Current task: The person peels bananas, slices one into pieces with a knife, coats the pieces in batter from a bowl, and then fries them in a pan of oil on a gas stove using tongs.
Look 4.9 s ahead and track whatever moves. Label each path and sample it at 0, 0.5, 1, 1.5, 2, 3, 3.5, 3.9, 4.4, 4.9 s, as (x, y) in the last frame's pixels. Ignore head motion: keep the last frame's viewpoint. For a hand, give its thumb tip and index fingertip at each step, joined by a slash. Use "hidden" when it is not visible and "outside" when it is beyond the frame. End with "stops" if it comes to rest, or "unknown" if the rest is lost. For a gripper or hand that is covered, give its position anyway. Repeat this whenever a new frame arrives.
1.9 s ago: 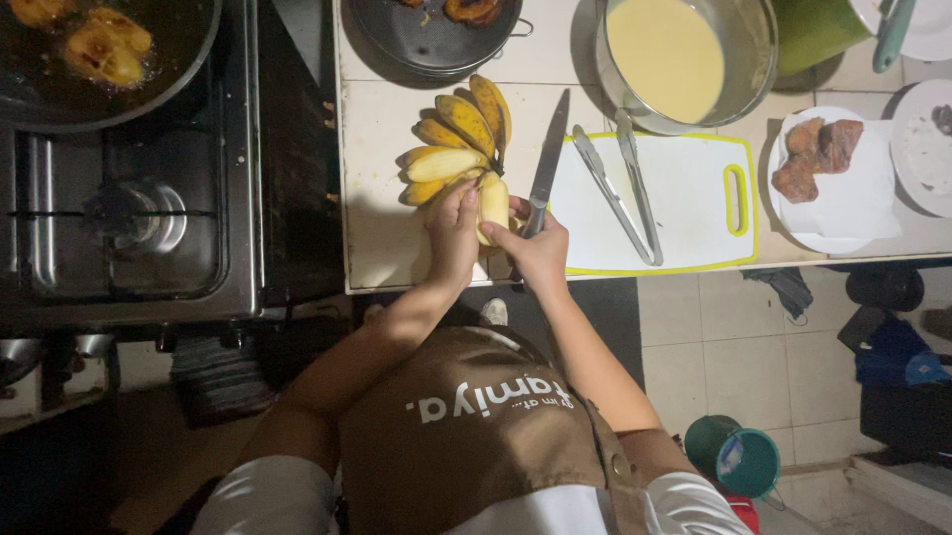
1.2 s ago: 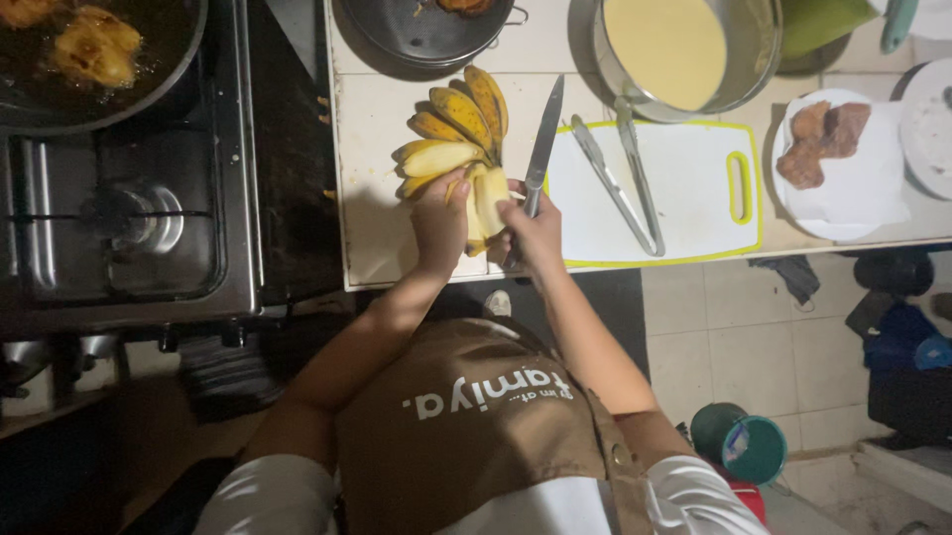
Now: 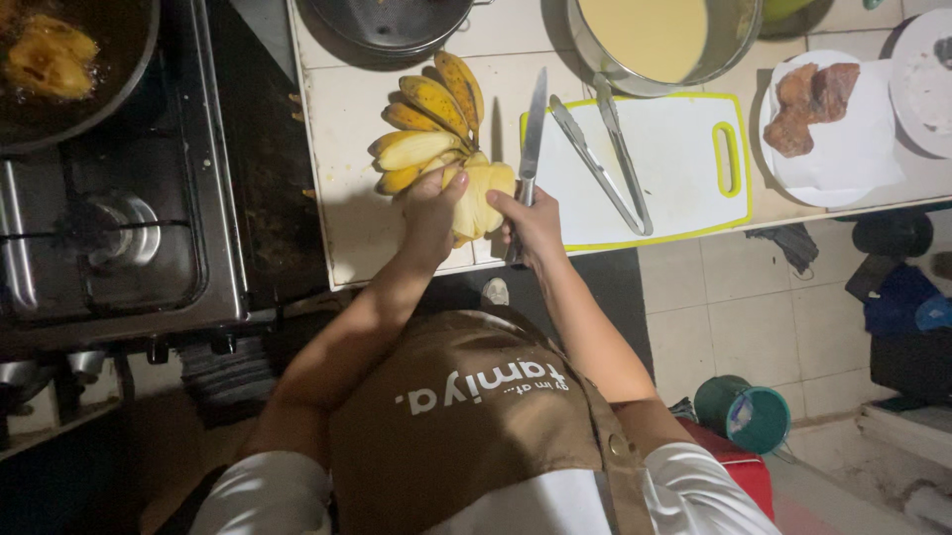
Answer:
steel kitchen knife: (528, 168) (577, 161) (527, 157) (530, 187) (507, 233) (510, 226) (506, 222) (512, 222) (501, 207) (507, 208)
peeled banana: (495, 192) (548, 186) (500, 184) (481, 196) (470, 174) (473, 180) (472, 181) (470, 187) stops
yellow banana peel: (470, 205) (488, 197) (460, 173) stops
left hand: (461, 175)/(473, 168) (474, 158)/(479, 146) (468, 170)/(512, 169) (467, 179)/(497, 155) (442, 140)/(473, 136) (449, 148)/(478, 138) (443, 152)/(479, 140) (440, 156)/(472, 145) (447, 163)/(476, 153) (445, 167)/(477, 152)
right hand: (490, 197)/(501, 198) (547, 179)/(535, 188) (499, 210)/(518, 182) (493, 226)/(512, 193) (522, 253)/(521, 223) (520, 242)/(512, 215) (517, 237)/(511, 210) (517, 234)/(512, 205) (515, 229)/(510, 200) (513, 222)/(510, 193)

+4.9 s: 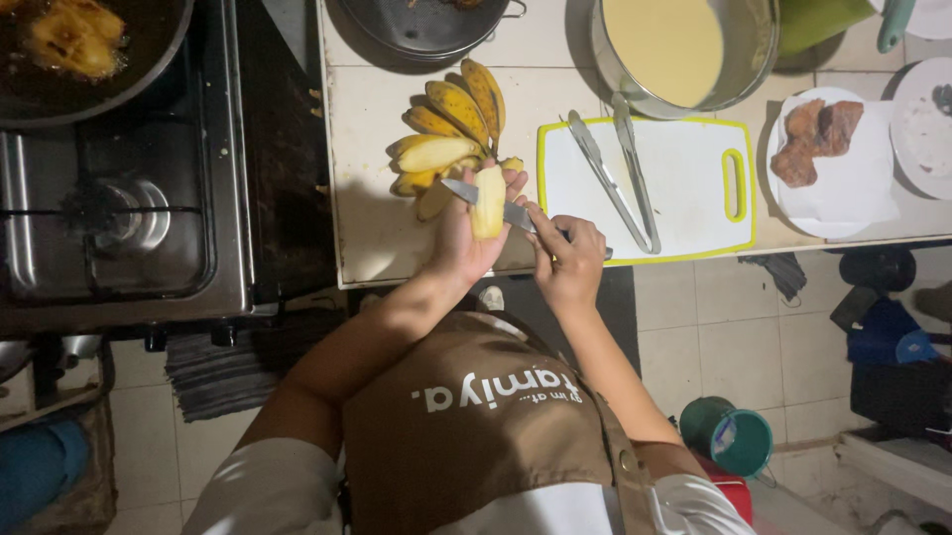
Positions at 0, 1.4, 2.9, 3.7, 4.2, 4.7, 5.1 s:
steel kitchen knife: (525, 218) (516, 240) (511, 227) (513, 224) (511, 216) (530, 224) (521, 260)
left hand: (463, 173)/(496, 161) (454, 156)/(490, 146) (464, 172)/(494, 168) (465, 177)/(490, 175) (463, 177)/(483, 179) (436, 157)/(462, 157) (444, 150)/(476, 147)
right hand: (529, 232)/(529, 204) (522, 258)/(523, 229) (520, 247)/(523, 222) (516, 241)/(522, 219) (514, 238)/(520, 214) (542, 249)/(548, 230) (530, 275)/(531, 252)

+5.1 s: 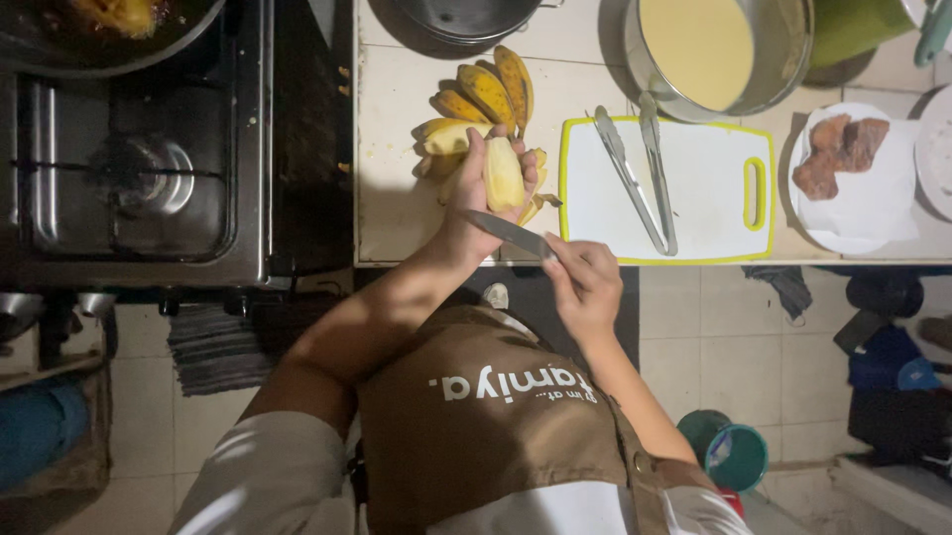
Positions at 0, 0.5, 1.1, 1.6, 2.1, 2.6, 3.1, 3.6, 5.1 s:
steel kitchen knife: (541, 247) (530, 233) (527, 231) (526, 232) (525, 230) (522, 220) (530, 228) (524, 215) (532, 211)
left hand: (470, 130)/(503, 129) (478, 135)/(507, 140) (471, 134)/(500, 142) (470, 141)/(495, 149) (469, 143)/(491, 150) (473, 144)/(498, 154) (475, 148)/(495, 160) (479, 152)/(499, 163) (474, 153)/(488, 162)
right hand: (550, 263)/(553, 240) (533, 249)/(535, 222) (530, 246)/(533, 219) (530, 245)/(532, 220) (525, 242)/(530, 215) (522, 238)/(529, 213) (523, 237)/(530, 211) (521, 233)/(529, 210) (533, 234)/(540, 211)

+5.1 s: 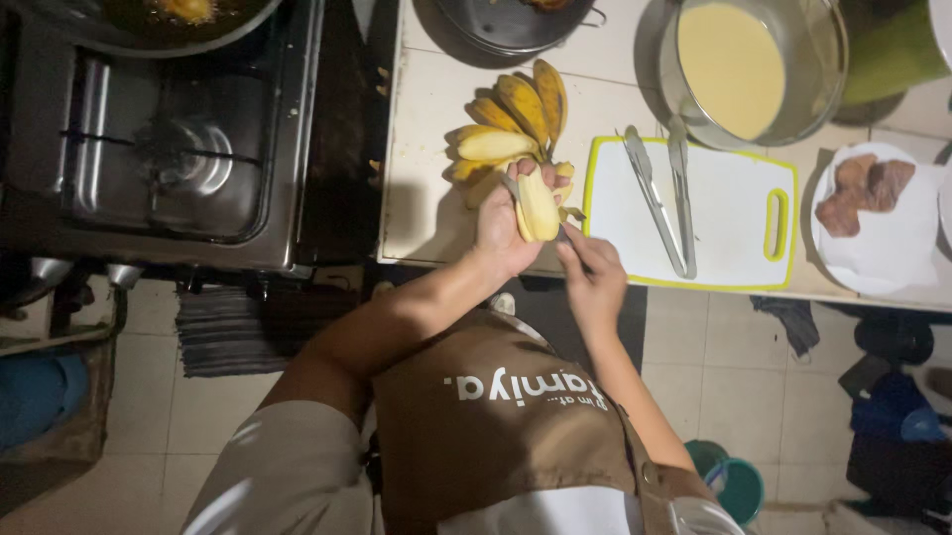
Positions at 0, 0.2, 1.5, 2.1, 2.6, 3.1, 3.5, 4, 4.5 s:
steel kitchen knife: (556, 227) (571, 235) (678, 199) stops
peeled banana: (535, 205) (520, 190) (795, 198) (827, 158) (793, 117) (838, 119) (874, 120) (905, 97) (908, 60)
left hand: (513, 166)/(527, 176) (475, 142)/(499, 153) (729, 194)/(743, 158) (750, 171)/(760, 136) (721, 144)/(728, 109) (767, 161)/(763, 136) (806, 154)/(791, 144) (836, 127)/(825, 119) (840, 90)/(826, 83)
right hand: (561, 249)/(570, 228) (588, 266)/(595, 249) (744, 208)/(736, 197) (763, 175)/(760, 161) (753, 148)/(754, 133) (782, 157)/(791, 136) (803, 153)/(809, 138) (831, 126)/(828, 119) (850, 92)/(844, 83)

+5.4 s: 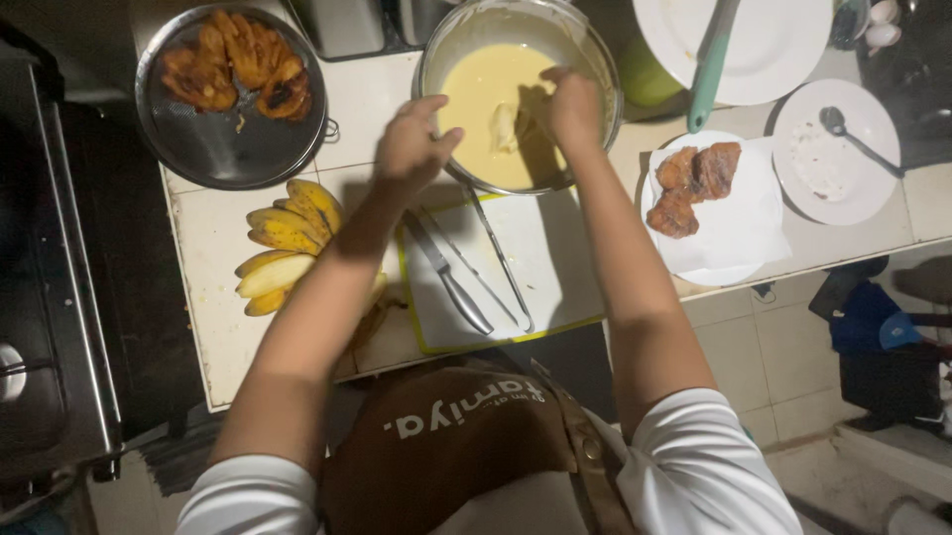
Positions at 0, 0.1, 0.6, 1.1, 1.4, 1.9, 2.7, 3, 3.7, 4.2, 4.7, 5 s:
serving spoon with green handle: (717, 39) (717, 39) (717, 39) (731, 43) (738, 44) (648, 126) (614, 120) (627, 125) (606, 130) (606, 129) (558, 92) (541, 127)
left hand: (459, 134)/(440, 100) (442, 143)/(423, 109) (393, 212)/(382, 190) (439, 230)/(431, 205) (429, 224)/(422, 200) (452, 189)/(450, 168) (440, 196)/(435, 173) (444, 200)/(440, 176) (439, 200)/(433, 178) (443, 204)/(438, 182) (440, 211)/(433, 190) (428, 208)/(419, 188)
right hand: (537, 98)/(541, 86) (544, 108)/(544, 86) (465, 306)/(473, 279) (681, 37)/(706, 37) (716, 47)/(723, 37) (668, 123)/(663, 118) (643, 139)/(649, 130) (639, 128)/(644, 127) (604, 140)/(616, 136) (616, 131)/(634, 135) (551, 97)/(575, 91) (535, 131)/(546, 131)

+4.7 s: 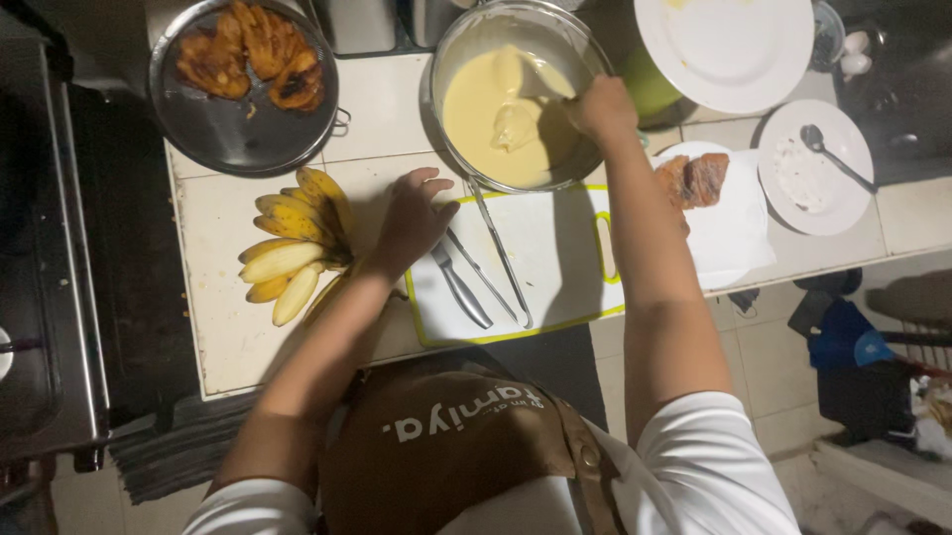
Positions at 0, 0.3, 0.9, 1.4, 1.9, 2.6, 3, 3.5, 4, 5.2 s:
serving spoon with green handle: (568, 103) (551, 133) (612, 135) (622, 126) (612, 120) (595, 153) (612, 169) (630, 140) (611, 134) (600, 171)
right hand: (562, 107)/(583, 102) (546, 137)/(556, 138) (619, 147)/(632, 148) (625, 136)/(637, 132) (616, 131)/(620, 126) (594, 159)/(612, 158) (602, 169)/(638, 187) (634, 148)/(650, 149) (612, 142)/(619, 132) (592, 171)/(611, 182)

